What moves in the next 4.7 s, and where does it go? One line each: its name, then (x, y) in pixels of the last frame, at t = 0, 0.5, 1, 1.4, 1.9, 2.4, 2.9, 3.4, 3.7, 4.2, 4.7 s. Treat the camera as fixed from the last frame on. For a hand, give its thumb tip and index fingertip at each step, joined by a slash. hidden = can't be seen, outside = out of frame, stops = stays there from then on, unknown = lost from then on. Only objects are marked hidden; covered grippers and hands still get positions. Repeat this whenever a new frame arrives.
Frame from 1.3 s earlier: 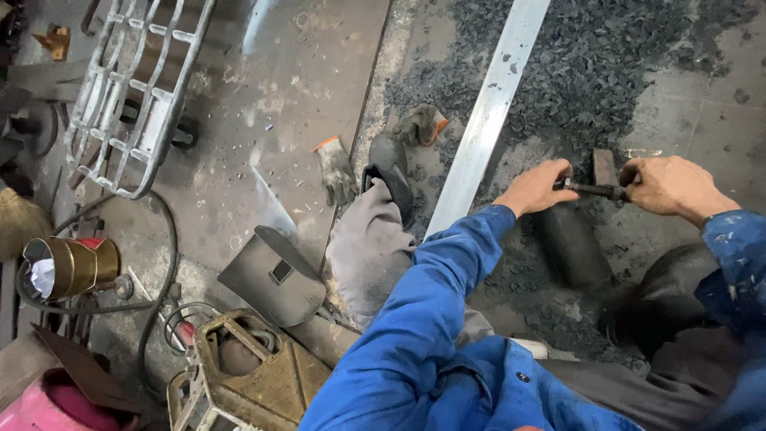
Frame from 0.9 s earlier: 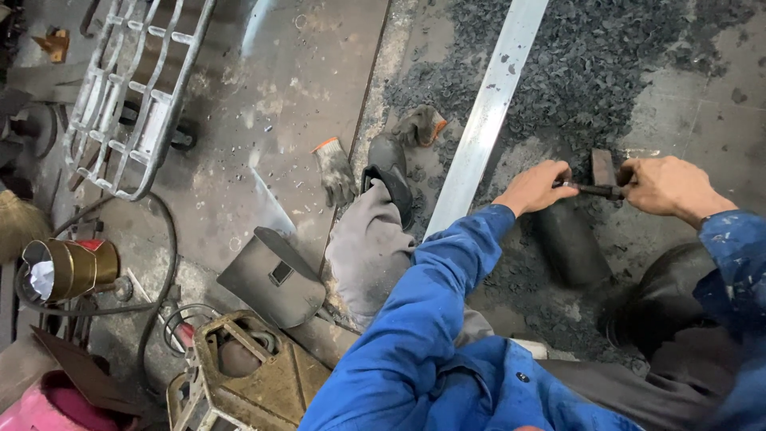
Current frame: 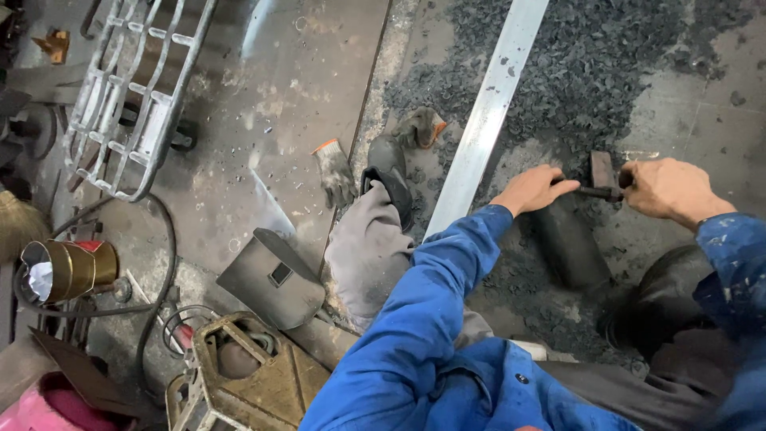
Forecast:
right hand: (630, 191)/(625, 185) (639, 193)/(630, 185) (640, 195)/(630, 186) (630, 194)/(625, 185) (629, 197)/(618, 188) (630, 192)/(622, 181) (624, 194)/(620, 181) (620, 191)/(622, 179) (642, 185)/(634, 170) (630, 193)/(626, 174) (614, 200)/(621, 182)

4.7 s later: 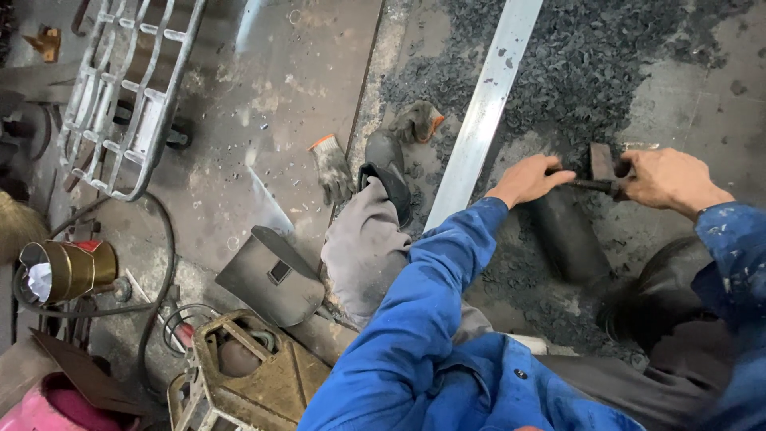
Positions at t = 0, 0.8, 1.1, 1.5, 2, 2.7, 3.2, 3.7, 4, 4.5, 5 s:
short dark metal hand tool: (622, 169) (635, 170) (637, 191) (648, 183) (644, 177) (633, 175) (630, 175) (631, 172) (642, 175) (637, 176) (624, 184)
right hand: (616, 191)/(622, 172) (640, 187)/(634, 177) (639, 193)/(666, 186) (654, 185)/(664, 177) (651, 194)/(650, 177) (637, 189)/(635, 184) (630, 191)/(630, 185) (638, 186)/(635, 181) (645, 190)/(646, 184) (642, 190)/(643, 185) (632, 192)/(624, 188)

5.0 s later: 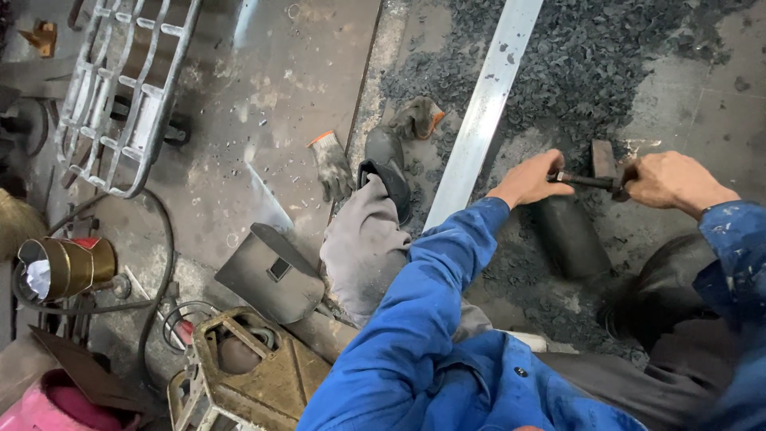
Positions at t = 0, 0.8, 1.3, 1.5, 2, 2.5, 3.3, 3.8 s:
right hand: (633, 188)/(625, 184) (638, 197)/(638, 195) (633, 192)/(635, 187) (624, 196)/(627, 190) (633, 195)/(627, 186) (629, 191)/(628, 184) (639, 195)/(630, 187) (637, 200)/(637, 195)

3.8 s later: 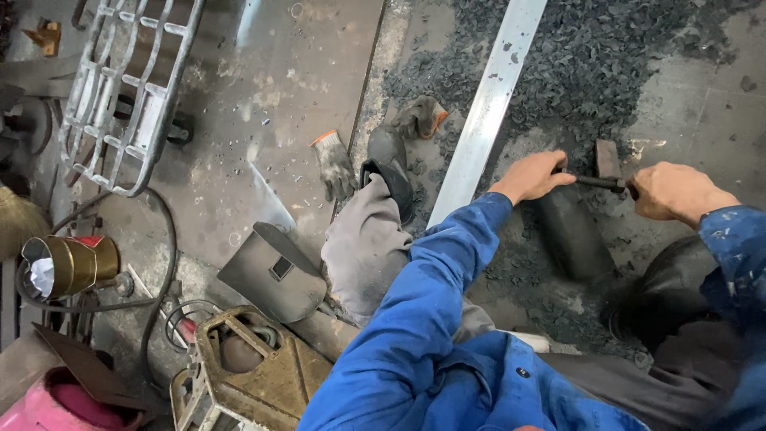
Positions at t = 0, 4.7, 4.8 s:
large dark steel bolt: (592, 181) (600, 205) (596, 206)
left hand: (573, 179)/(560, 167) (580, 201)/(565, 196) (576, 202)/(567, 196)

